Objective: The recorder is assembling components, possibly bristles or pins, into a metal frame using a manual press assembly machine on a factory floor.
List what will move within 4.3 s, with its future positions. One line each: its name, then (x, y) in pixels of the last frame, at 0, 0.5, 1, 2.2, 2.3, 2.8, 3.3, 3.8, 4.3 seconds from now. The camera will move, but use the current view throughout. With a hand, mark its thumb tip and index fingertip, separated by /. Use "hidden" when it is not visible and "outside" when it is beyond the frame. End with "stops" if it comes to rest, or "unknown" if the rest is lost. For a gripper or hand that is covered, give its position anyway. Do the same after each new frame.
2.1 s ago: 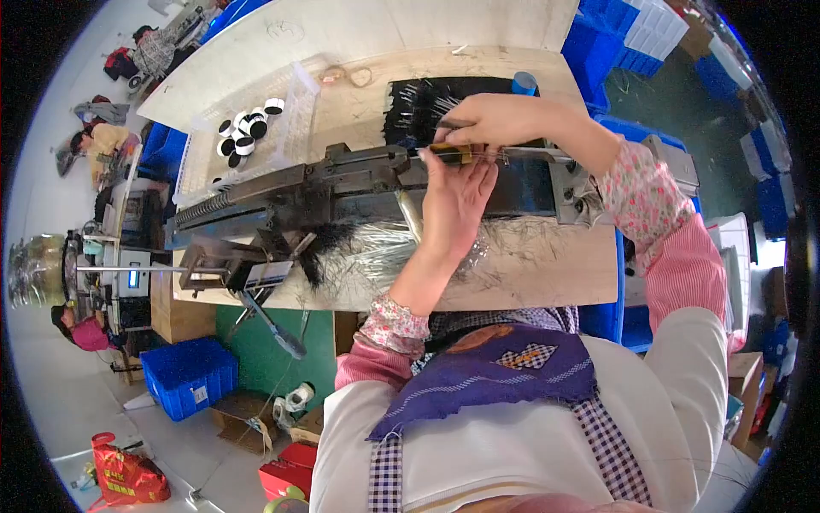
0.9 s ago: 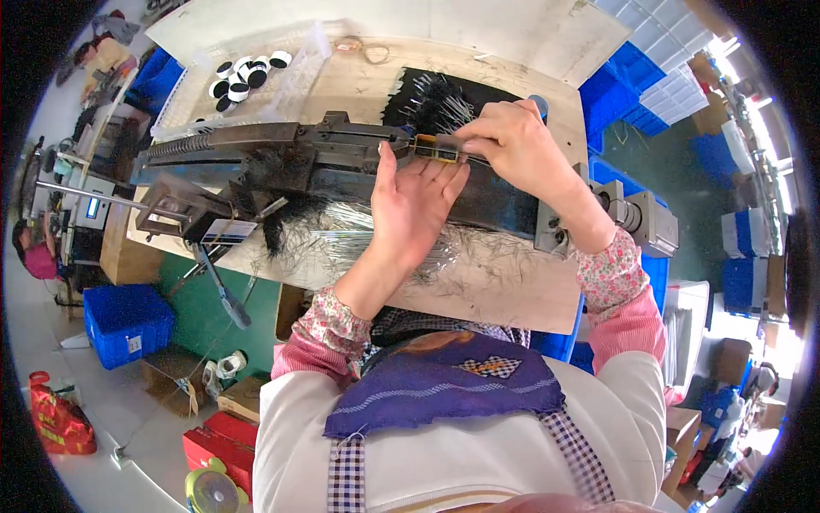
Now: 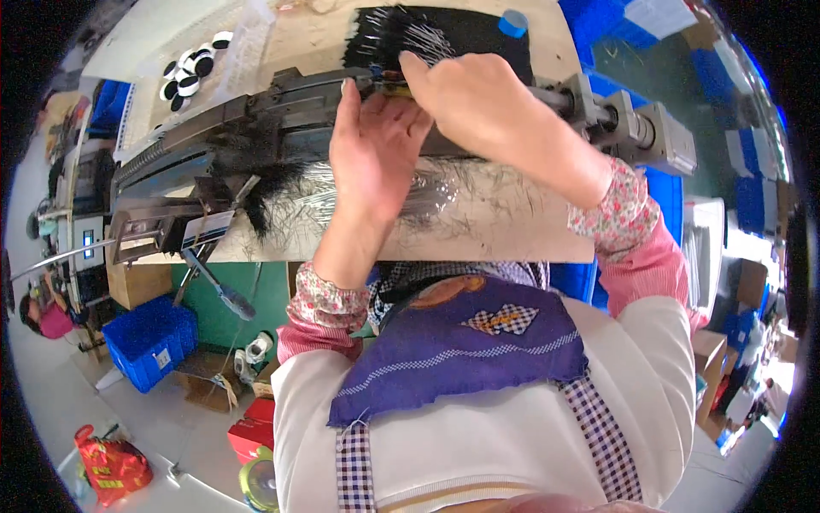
yellow bristle holder: (397, 87) (449, 116) stops
flat metal plate: (458, 106) (481, 161) (494, 200) (557, 170) (543, 147) (437, 91) (435, 82) (432, 72) (382, 82)
silver clamp lever handle: (383, 158) (383, 158) (383, 158) (383, 158) (383, 158) (420, 223) (278, 165) (278, 165) (291, 145)
blue-grey cutter lever: (224, 291) (224, 291) (191, 302) (226, 295) stops
small metal snips: hidden hidden hidden hidden hidden (346, 119) (468, 132) hidden hidden
black twisted-wire brush: hidden (421, 88) (421, 88) (421, 88) (421, 88) (408, 79) (414, 17) hidden hidden
left hand: (347, 83)/(406, 78) (429, 173)/(451, 134) (208, 303)/(181, 313) (540, 218)/(535, 194) (467, 210)/(468, 202) (364, 122)/(385, 141) (470, 145)/(466, 152) (380, 95)/(389, 86) (272, 110)/(315, 124)
right hand: (433, 92)/(439, 78) (466, 190)/(462, 184) (502, 203)/(499, 189) (569, 172)/(549, 145) (547, 150)/(535, 124) (469, 91)/(455, 81) (450, 23)/(452, 12) (427, 80)/(425, 71) (389, 92)/(385, 80)

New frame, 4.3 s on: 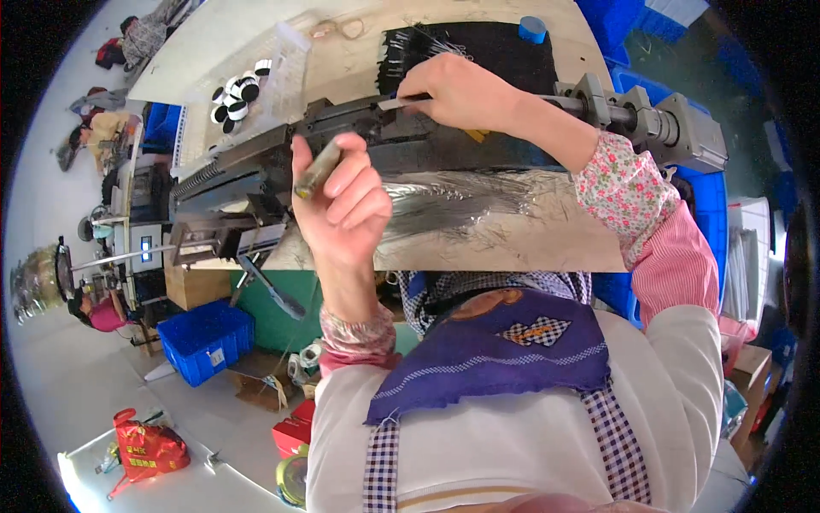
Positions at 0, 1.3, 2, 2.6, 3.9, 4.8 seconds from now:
yellow bristle holder: (478, 135) (555, 186) (441, 96) (409, 106) (423, 99) (423, 106)
flat metal plate: (405, 101) (563, 173) (438, 55) (418, 115) (424, 78) (422, 80)
silver clamp lever handle: (319, 168) (388, 170) stops
left hand: (303, 137)/(337, 149) (493, 109)/(502, 128) (424, 100)/(447, 116) (363, 126)/(411, 105) (358, 115)/(422, 95) (361, 121)/(416, 112)
right hand: (412, 111)/(408, 99) (554, 177)/(570, 172) (443, 83)/(432, 78) (456, 118)/(419, 101) (445, 76)/(425, 65) (450, 93)/(433, 69)

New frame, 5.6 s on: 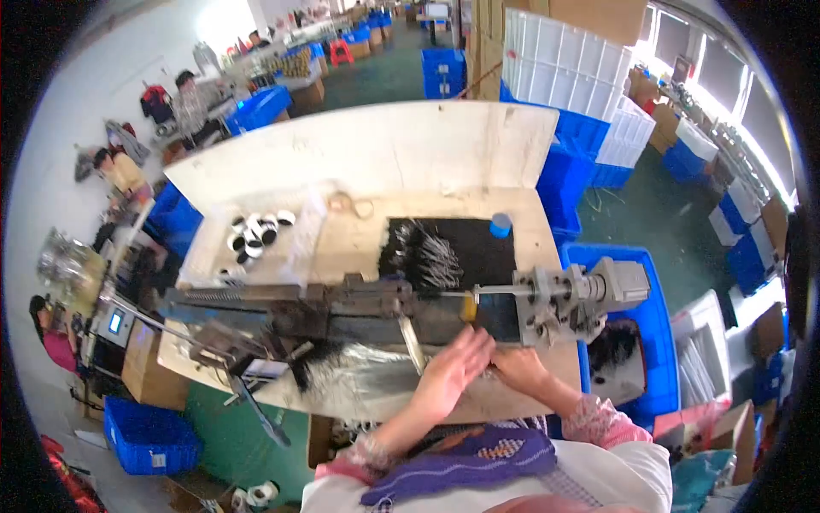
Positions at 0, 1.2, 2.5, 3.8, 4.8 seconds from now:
flat metal plate: hidden (489, 301) hidden (471, 314) hidden
left hand: (463, 346)/(474, 330) (377, 372)/(387, 368) (448, 305)/(442, 308) (287, 366)/(305, 371) (304, 347)/(320, 352)
right hand: (491, 363)/(490, 352) (491, 308)/(483, 297) (464, 294)/(468, 287) (487, 309)/(473, 294) (468, 309)/(469, 303)

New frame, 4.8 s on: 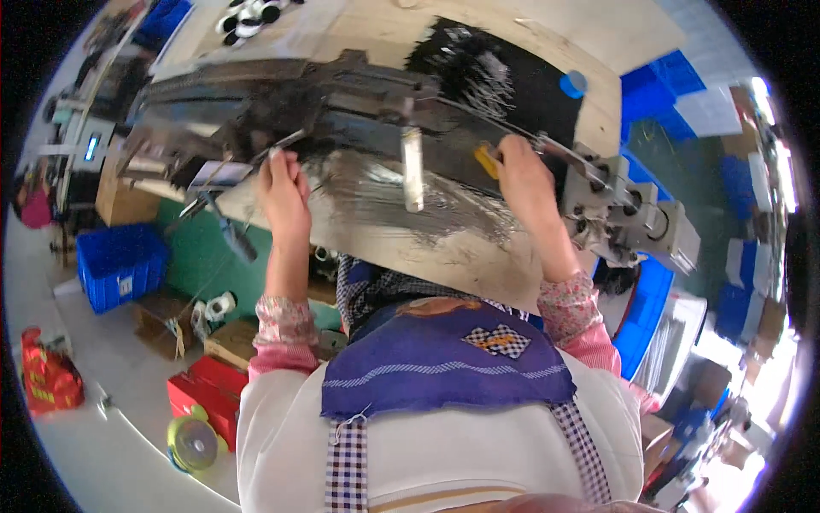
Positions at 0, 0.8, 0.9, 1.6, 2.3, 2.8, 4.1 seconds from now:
yellow bristle holder: (487, 160) (560, 209) (570, 199) (488, 114) (470, 113) (474, 107) (522, 170)
flat metal plate: hidden hidden hidden (505, 72) (483, 110) (482, 102) hidden
left hand: (281, 148)/(301, 156) (501, 119)/(509, 141) (491, 114)/(500, 135) (466, 96)/(509, 121) (404, 105)/(479, 108) (408, 87)/(486, 107) (484, 167)/(501, 163)
right hand: (503, 159)/(508, 153) (576, 206)/(579, 199) (587, 195)/(589, 189) (493, 98)/(479, 90) (505, 116)/(495, 102) (512, 110)/(495, 98) (510, 230)/(511, 217)

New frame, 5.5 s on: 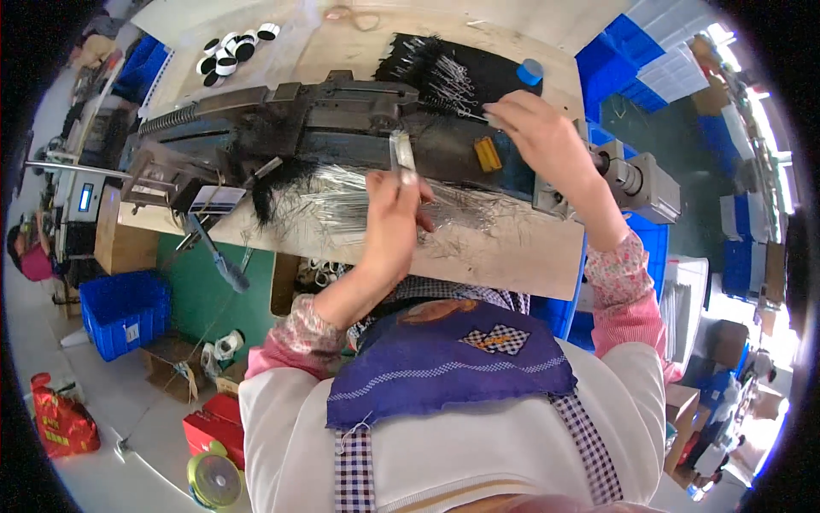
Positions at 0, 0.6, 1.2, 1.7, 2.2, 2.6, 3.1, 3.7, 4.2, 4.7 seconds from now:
yellow bristle holder: (487, 154) (487, 154) (487, 154) (487, 154) (490, 156) (491, 157) (504, 260) (442, 109) (428, 108) (428, 107)
flat metal plate: (495, 121) (482, 171) (482, 115) (428, 96) (432, 129) (474, 184) (513, 244) (459, 88) (474, 66) (431, 103)
silver clamp lever handle: (402, 156) (318, 149) (301, 150) (301, 150) (381, 164) (395, 162) stops
black twisted-wire brush: (443, 112) (449, 143) hidden hidden hidden hidden hidden hidden hidden hidden
left hand: (410, 175)/(421, 182) (264, 151)/(280, 167) (454, 124)/(446, 126) (323, 141)/(351, 157) (394, 192)/(388, 200) (259, 176)/(275, 179) (467, 122)/(472, 143) (430, 109)/(445, 127) (378, 100)/(454, 106) (374, 111)/(437, 104)
right hand: (505, 125)/(497, 110) (502, 156)/(490, 136) (483, 127)/(483, 111) (415, 109)/(416, 98) (439, 127)/(429, 109) (487, 149)/(502, 150) (505, 252)/(512, 242) (451, 100)/(441, 97) (474, 84)/(469, 59) (449, 109)/(437, 98)

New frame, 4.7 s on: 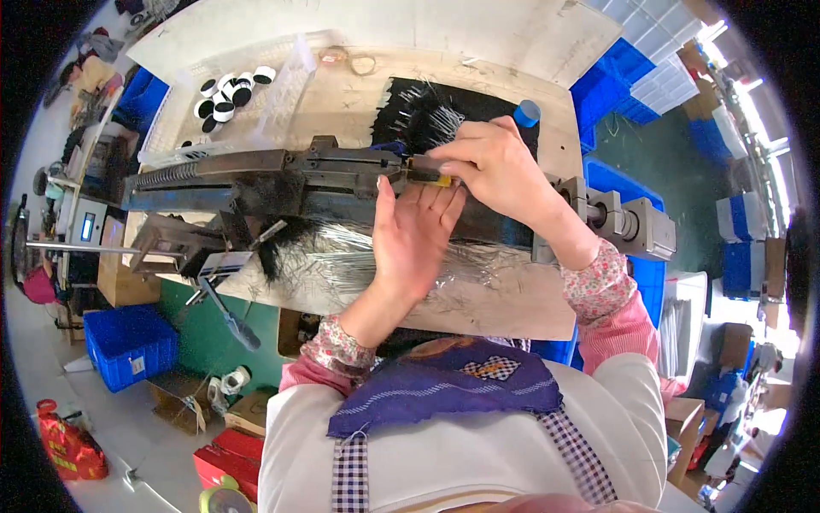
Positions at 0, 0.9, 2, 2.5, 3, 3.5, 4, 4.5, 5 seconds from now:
yellow bristle holder: (430, 172) (420, 165) (474, 192) stops
flat metal plate: (433, 164) hidden hidden (472, 247) (477, 181) (465, 174) (451, 166) (431, 167) (465, 234)
silver clamp lever handle: (401, 242) (401, 242) (401, 242) (401, 242) (430, 273) (316, 211) (316, 211) (340, 211) (402, 230)
blue-grey cutter lever: (236, 322) (236, 322) (182, 326) (239, 327) stops
small metal snips: hidden hidden hidden hidden (397, 189) (485, 228) hidden hidden hidden
black twisted-wire brush: hidden hidden (442, 185) (442, 185) (445, 167) (441, 105) hidden hidden hidden
left hand: (377, 177)/(438, 163) (366, 164)/(422, 184) (199, 338)/(159, 338) (448, 300)/(449, 282) (422, 217)/(440, 233) (484, 242)/(479, 239) (389, 168)/(395, 162) (328, 173)/(385, 187) (287, 237)/(304, 244)
right hand: (450, 170)/(438, 159) (450, 184)/(447, 167) (552, 237)/(555, 224) (456, 249)/(450, 227) (497, 190)/(480, 176) (466, 120)/(465, 108) (440, 170)/(436, 156) (428, 172)/(422, 161) (476, 221)/(461, 193)

